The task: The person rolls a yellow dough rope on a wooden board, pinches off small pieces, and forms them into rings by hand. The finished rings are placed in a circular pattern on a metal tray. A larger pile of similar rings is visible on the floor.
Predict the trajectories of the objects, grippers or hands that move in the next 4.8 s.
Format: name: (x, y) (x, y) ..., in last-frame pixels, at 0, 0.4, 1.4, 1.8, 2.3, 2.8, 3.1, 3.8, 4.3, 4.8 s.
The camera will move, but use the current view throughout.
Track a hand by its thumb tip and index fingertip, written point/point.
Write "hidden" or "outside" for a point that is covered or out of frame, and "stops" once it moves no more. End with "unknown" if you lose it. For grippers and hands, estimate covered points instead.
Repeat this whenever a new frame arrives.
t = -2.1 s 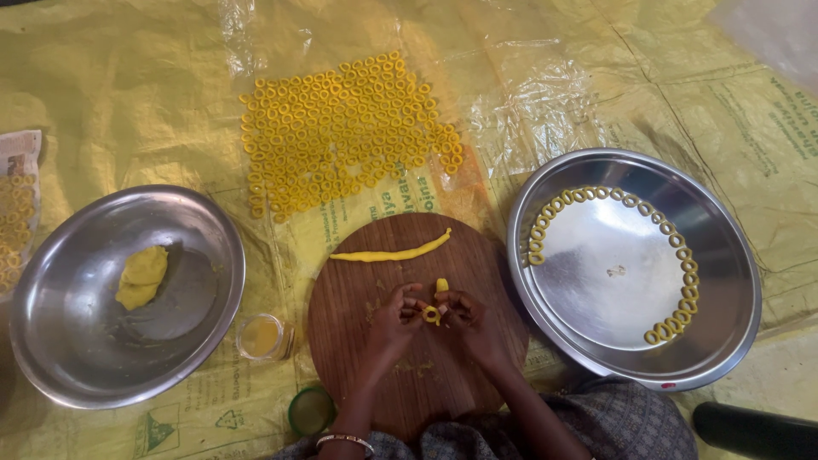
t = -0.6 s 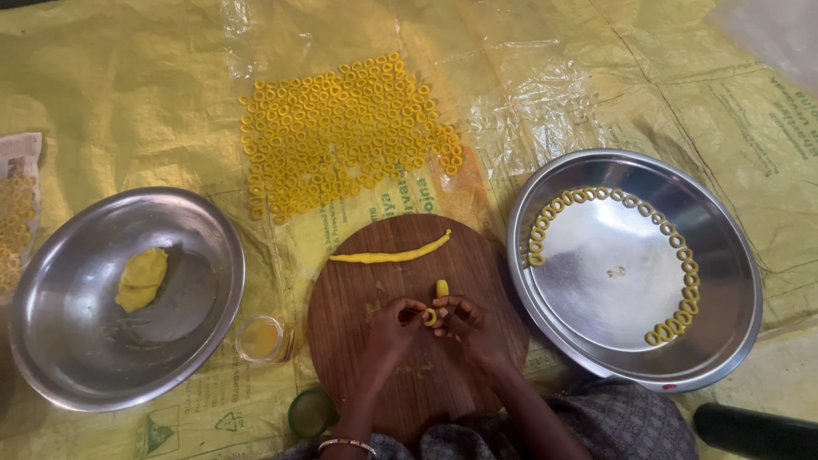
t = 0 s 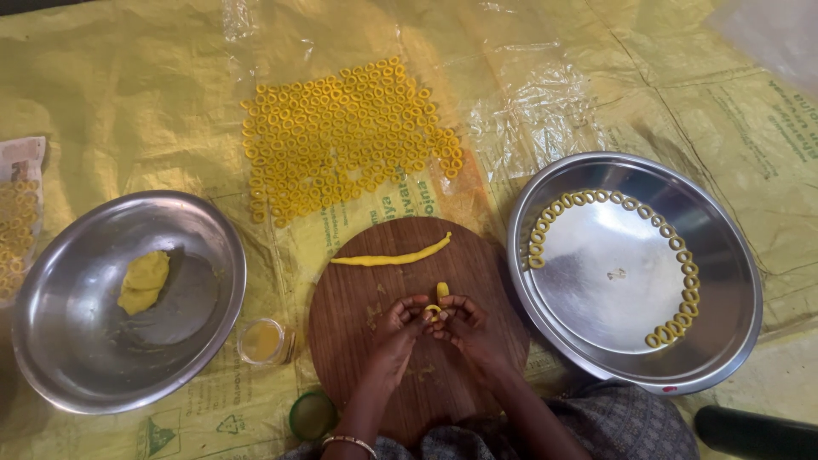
yellow dough ring: (432, 313) (432, 312) (557, 269) (557, 278) (561, 284) (552, 281) stops
small yellow dough piece: (442, 290) (442, 290) (442, 290) (442, 290) (442, 290) (458, 304) (444, 312) (428, 321) (418, 327) (422, 328)
left hand: (431, 313)/(428, 300) (429, 310)/(427, 299) (441, 317)/(437, 300) (444, 319)/(441, 305) (442, 324)/(439, 312) (424, 304)/(423, 292) (401, 293)/(399, 280) stops
right hand: (444, 314)/(441, 303) (442, 311)/(440, 302) (565, 273)/(567, 267) (571, 280)/(565, 273) (574, 280)/(570, 278) (482, 317)/(460, 298) (470, 328)/(453, 304) (416, 341)/(416, 308) (422, 340)/(422, 304) (429, 347)/(430, 309)

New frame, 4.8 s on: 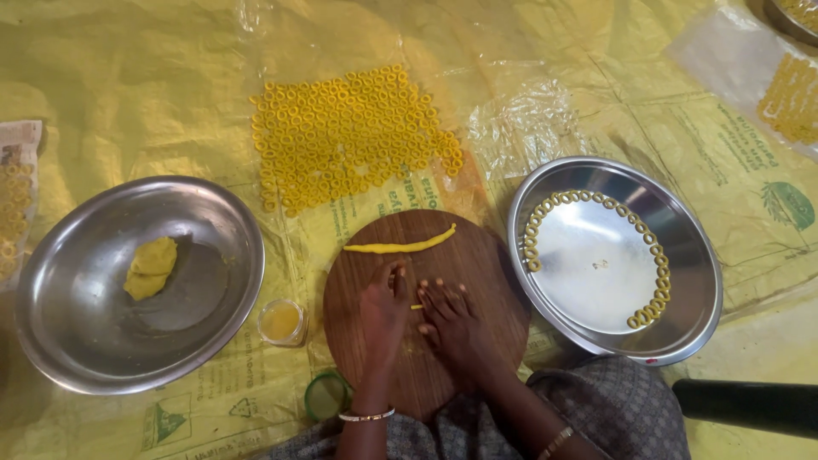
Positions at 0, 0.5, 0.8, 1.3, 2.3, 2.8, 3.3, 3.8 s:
small yellow dough piece: (419, 307) (422, 308) (441, 317) (441, 316) (444, 318) stops
right hand: (423, 328)/(423, 293) (426, 325)/(427, 291) (436, 355)/(439, 316) (435, 351)/(441, 312) (443, 350)/(449, 309) (447, 347)/(453, 306) (451, 344)/(457, 305) (456, 346)/(461, 306)

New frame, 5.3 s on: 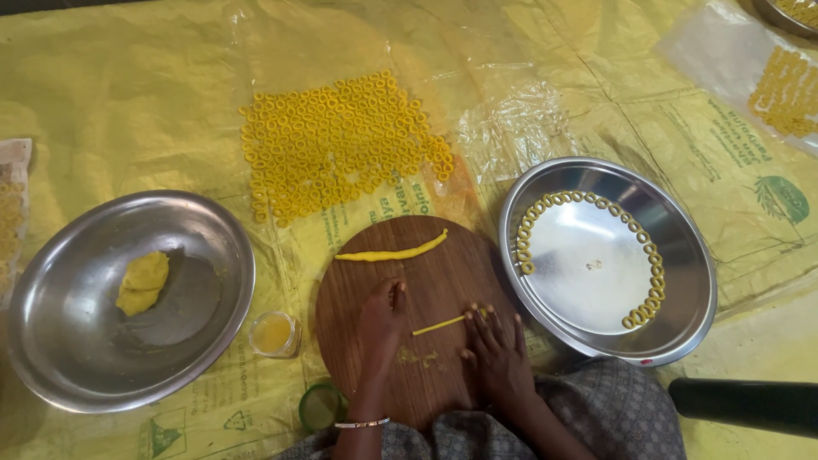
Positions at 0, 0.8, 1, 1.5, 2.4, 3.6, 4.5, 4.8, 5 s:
small yellow dough piece: (449, 322) (456, 305) (465, 298) (461, 298) (464, 297) (473, 293) stops
yellow dough ring: hidden hidden hidden hidden hidden (437, 317) (435, 316) (422, 300) (427, 301)
left hand: (403, 286)/(402, 281) (413, 300)/(412, 294) (419, 318)/(422, 304) (432, 310)/(430, 311) (431, 306)/(435, 308) (436, 312)/(434, 312) (418, 308)/(416, 297) (422, 292)/(419, 285) (425, 294)/(425, 292)
right hand: (463, 349)/(469, 311) (479, 302)/(476, 286) (488, 302)/(480, 283) (436, 333)/(439, 322) (451, 316)/(447, 307) (449, 322)/(442, 299) (438, 322)/(438, 312) (439, 314)/(438, 300) (439, 307)/(436, 299)

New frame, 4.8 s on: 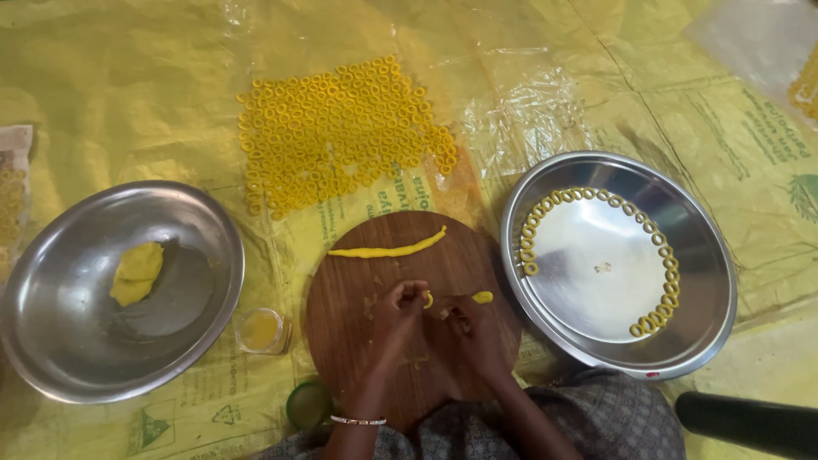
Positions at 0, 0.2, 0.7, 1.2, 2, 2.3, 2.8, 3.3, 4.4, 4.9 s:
small yellow dough piece: (482, 296) (482, 296) (482, 296) (482, 296) (482, 296) (482, 296) (482, 296) (482, 296) (420, 320) (409, 311)
yellow dough ring: (427, 300) (432, 301) (435, 303) (433, 300) (436, 302) (484, 279) (547, 282) (545, 281) stops
left hand: (427, 292)/(425, 284) (430, 295)/(431, 292) (433, 299)/(433, 299) (428, 295)/(425, 284) (426, 298)/(426, 290) (434, 299)/(429, 288) (435, 301)/(435, 297) (435, 302)/(436, 298) (381, 267)/(380, 259) (387, 272)/(388, 263)
right hand: (443, 316)/(443, 301) (444, 308)/(442, 299) (446, 304)/(441, 297) (451, 299)/(441, 293) (442, 305)/(444, 299) (494, 286)/(495, 271) (553, 283)/(555, 281) (557, 282)/(555, 278) (431, 330)/(425, 310) (408, 328)/(408, 290)

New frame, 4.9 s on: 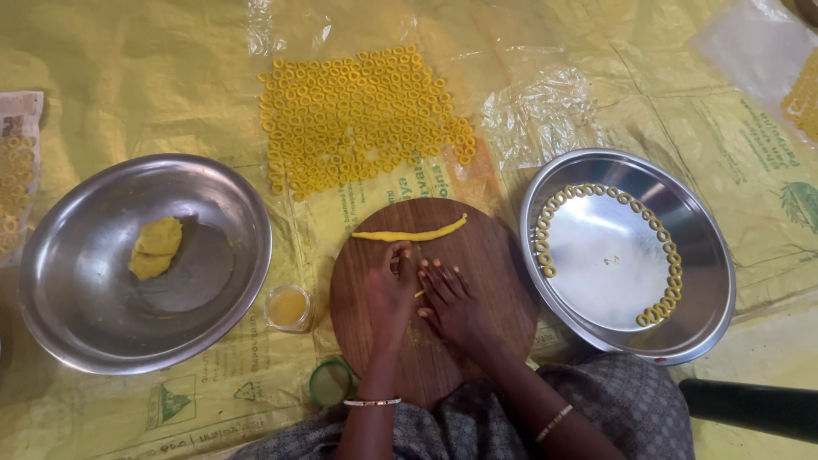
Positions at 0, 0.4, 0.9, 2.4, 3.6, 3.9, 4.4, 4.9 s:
small yellow dough piece: (421, 294) (424, 297) (427, 294) (436, 286) (452, 288) (455, 296) (465, 285) (466, 282)
left hand: (407, 253)/(406, 245) (411, 255)/(409, 248) (413, 260)/(411, 251) (413, 261)/(411, 254) (418, 267)/(414, 260) (415, 267)/(415, 262) (432, 299)/(431, 292) (444, 291)/(442, 293)
right hand: (420, 310)/(422, 273) (426, 323)/(433, 282) (426, 315)/(434, 276) (442, 298)/(448, 263) (457, 308)/(464, 270) (463, 323)/(469, 286) (494, 304)/(486, 282) (449, 314)/(450, 305)

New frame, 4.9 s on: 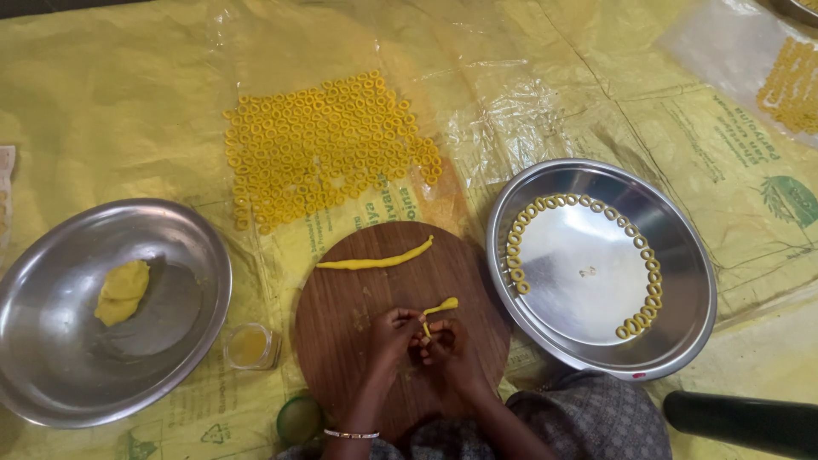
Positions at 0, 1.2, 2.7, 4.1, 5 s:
yellow dough ring: hidden (427, 327) (403, 313) (422, 322) (422, 323)
left hand: (422, 316)/(421, 317) (427, 316)/(427, 316) (401, 303)/(401, 299) (415, 313)/(419, 316) (415, 314)/(420, 318)
right hand: (428, 340)/(430, 330) (436, 328)/(431, 319) (420, 331)/(418, 322) (430, 317)/(426, 308) (432, 316)/(426, 309)

